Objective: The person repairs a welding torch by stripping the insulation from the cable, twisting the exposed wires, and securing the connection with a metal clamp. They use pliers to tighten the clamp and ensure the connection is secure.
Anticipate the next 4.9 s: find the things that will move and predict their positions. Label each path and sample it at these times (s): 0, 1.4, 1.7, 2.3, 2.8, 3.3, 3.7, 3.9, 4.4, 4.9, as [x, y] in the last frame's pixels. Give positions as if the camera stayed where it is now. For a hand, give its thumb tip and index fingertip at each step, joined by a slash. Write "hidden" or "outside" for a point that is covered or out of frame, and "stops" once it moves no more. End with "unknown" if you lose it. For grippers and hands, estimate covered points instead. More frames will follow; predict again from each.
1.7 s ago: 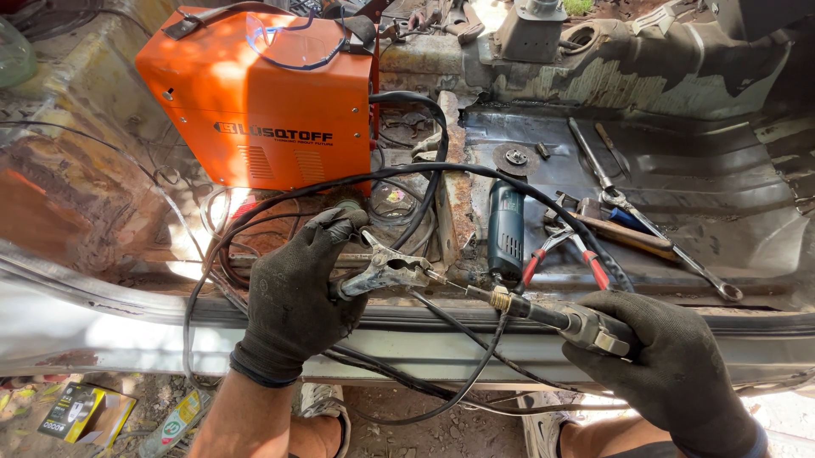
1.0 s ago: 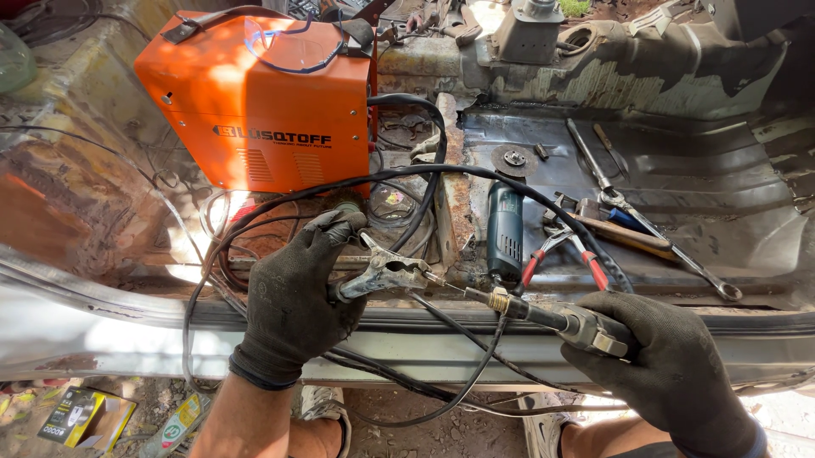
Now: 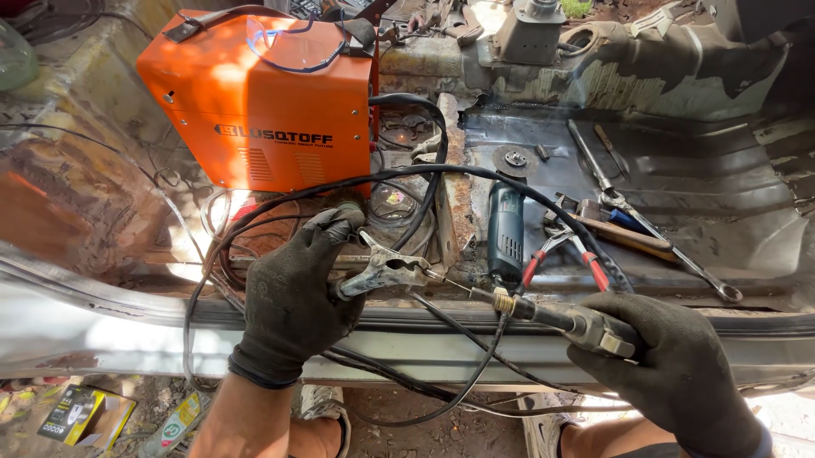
metal ground clamp: [386, 270] [393, 269] [387, 270] [379, 270] [378, 271] [380, 270] [393, 275] [414, 293] [387, 225] [322, 207]
black welding torch: [591, 329] [602, 320] [600, 327] [596, 332] [506, 310] [496, 294] [557, 271] [599, 265] [567, 275] [545, 231]
left hand: [368, 273]/[362, 215] [370, 285]/[385, 248] [373, 281]/[386, 247] [379, 276]/[390, 246] [372, 278]/[384, 238] [356, 281]/[364, 225] [364, 285]/[371, 240] [374, 310]/[389, 267] [363, 254]/[347, 202] [309, 235]/[287, 185]
right hand: [570, 353]/[572, 318] [577, 343]/[581, 309] [573, 346]/[579, 312] [568, 347]/[572, 315] [500, 327]/[509, 293] [493, 314]/[508, 281] [541, 288]/[564, 262] [581, 287]/[599, 260] [554, 306]/[564, 290] [537, 256]/[545, 256]

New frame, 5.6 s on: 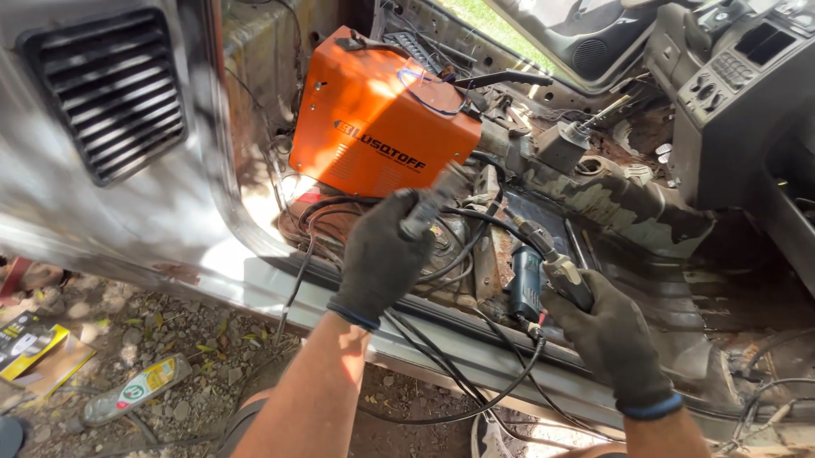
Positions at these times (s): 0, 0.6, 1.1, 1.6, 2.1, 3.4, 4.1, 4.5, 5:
metal ground clamp: [429, 206] [481, 259] [477, 262] [500, 266] [519, 271] [510, 304] [514, 313] stops
black welding torch: [564, 277] [544, 324] [540, 327] [582, 362] [590, 324] [643, 350] stops
left hand: [429, 228]/[428, 207] [491, 260]/[447, 255] [481, 263]/[450, 263] [497, 275]/[469, 265] [503, 281]/[503, 253] [505, 307]/[512, 284] [503, 317]/[519, 297] [504, 326]/[508, 313] [505, 325]/[513, 318]
right hand: [541, 295]/[551, 284] [528, 337]/[547, 336] [524, 343]/[542, 341] [570, 371]/[585, 350] [584, 331]/[591, 328] [637, 339]/[641, 330] [595, 343]/[601, 330] [575, 335]/[577, 329] [565, 332]/[558, 329]

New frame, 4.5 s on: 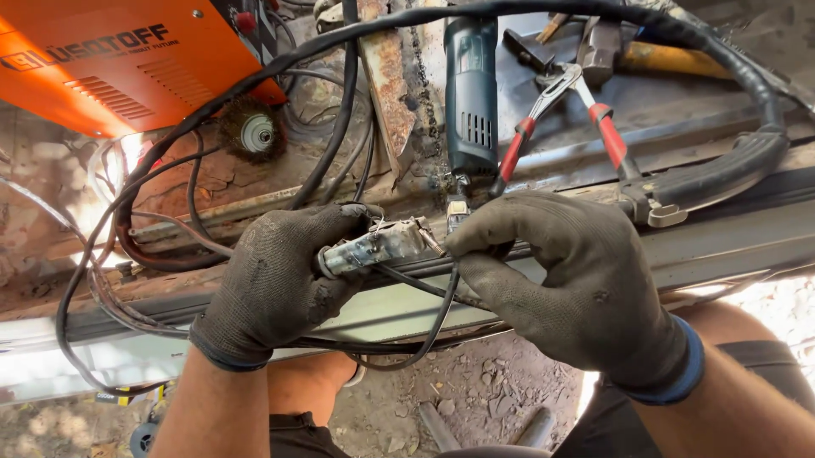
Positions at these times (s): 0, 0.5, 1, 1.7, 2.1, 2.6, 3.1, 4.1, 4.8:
metal ground clamp: [379, 244] [379, 240] [381, 240] [385, 243] [389, 243] [388, 235] [380, 240] [378, 272] [383, 262]
small copper contact tip: [432, 242] [431, 237] [439, 229] [447, 237] [450, 239] [446, 230] [444, 236] [427, 284] [445, 264]
left hand: [369, 264]/[383, 228] [366, 265]/[390, 234] [350, 260]/[379, 208] [362, 263]/[376, 207] [360, 263]/[376, 203] [357, 262]/[367, 202] [355, 262]/[370, 203] [373, 279]/[405, 232] [359, 278]/[383, 208]
right hand: [462, 256]/[455, 248] [453, 249]/[440, 247] [436, 279]/[445, 258] [480, 232]/[460, 233] [476, 235]/[459, 234] [458, 235]/[455, 248] [480, 234]/[468, 242] [438, 282]/[441, 259] [455, 268]/[458, 273]

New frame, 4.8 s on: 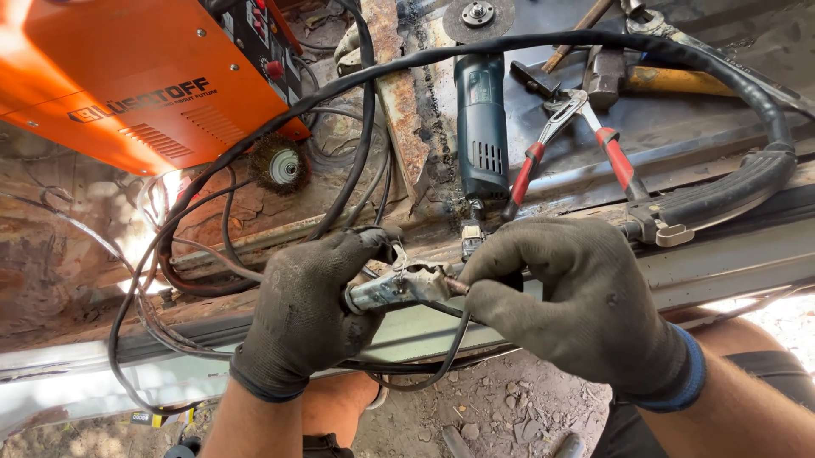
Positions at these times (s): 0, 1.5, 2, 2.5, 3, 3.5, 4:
metal ground clamp: [400, 285] [407, 280] [407, 278] [389, 279] [390, 277] [350, 226] [369, 207]
red-handled pliers: [573, 117] [573, 117] [573, 117] [573, 117] [573, 117] [573, 117] [576, 72]
left hand: [378, 301]/[399, 235] [376, 297]/[393, 232] [378, 297]/[397, 234] [377, 283]/[394, 252] [372, 291]/[394, 235] [338, 240]/[323, 186] [353, 248]/[321, 198]
right hand: [466, 290]/[469, 295] [478, 302]/[479, 297] [466, 298]/[476, 300] [486, 288]/[472, 296] [470, 285]/[465, 288] [622, 118]/[614, 114] [603, 112]/[621, 106]

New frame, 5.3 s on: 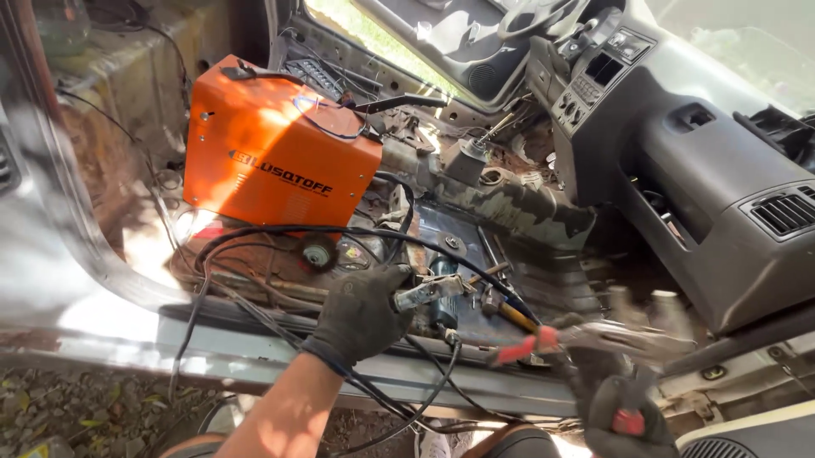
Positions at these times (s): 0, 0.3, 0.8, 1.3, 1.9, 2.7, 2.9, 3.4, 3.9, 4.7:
red-handled pliers: [611, 350] [548, 362] [505, 374] [507, 362] [503, 360] [499, 363] [500, 364] [500, 366] [496, 363] [504, 361]
left hand: [411, 306]/[416, 275] [409, 313]/[422, 287] [408, 313]/[420, 284] [413, 311]/[420, 285] [413, 318]/[414, 304] [413, 326]/[411, 309] [412, 324]/[412, 308] [409, 322]/[414, 300] [409, 323]/[413, 305] [398, 319]/[403, 295]
right hand: [581, 425]/[568, 375] [544, 389]/[505, 404] [493, 452]/[507, 442] [498, 446]/[505, 432] [499, 442]/[506, 430] [496, 442]/[506, 433] [495, 439]/[508, 432] [495, 446]/[488, 421] [489, 453]/[506, 441] [499, 433]/[488, 376]

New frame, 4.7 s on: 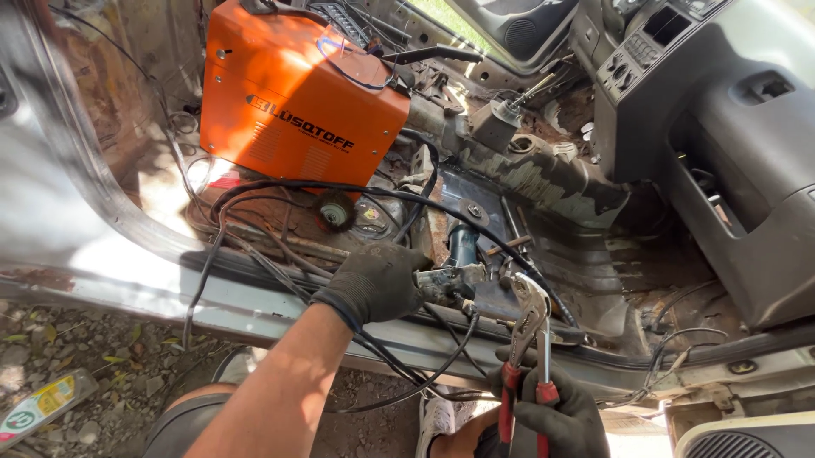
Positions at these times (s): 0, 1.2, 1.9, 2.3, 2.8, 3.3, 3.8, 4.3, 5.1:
metal ground clamp: [451, 279] [402, 232] [349, 214] [349, 218] [359, 245] hidden hidden hidden hidden
red-handled pliers: [530, 341] [493, 264] [490, 263] [485, 262] [484, 261] [472, 259] [465, 257] [466, 256] [479, 271]
left hand: [419, 288]/[426, 264] [382, 246]/[391, 219] [328, 202]/[329, 192] [320, 216]/[322, 205] [366, 218]/[340, 227] [369, 216]/[357, 200] [392, 203]/[378, 196] [388, 201]/[373, 202] [434, 245]/[427, 222]
right hand: [518, 412]/[509, 352] [478, 281]/[484, 277] [475, 282]/[484, 280] [471, 282]/[478, 281] [471, 280]/[477, 279] [465, 282]/[456, 275] [457, 280]/[450, 268] [457, 277]/[458, 273] [483, 320]/[462, 293]

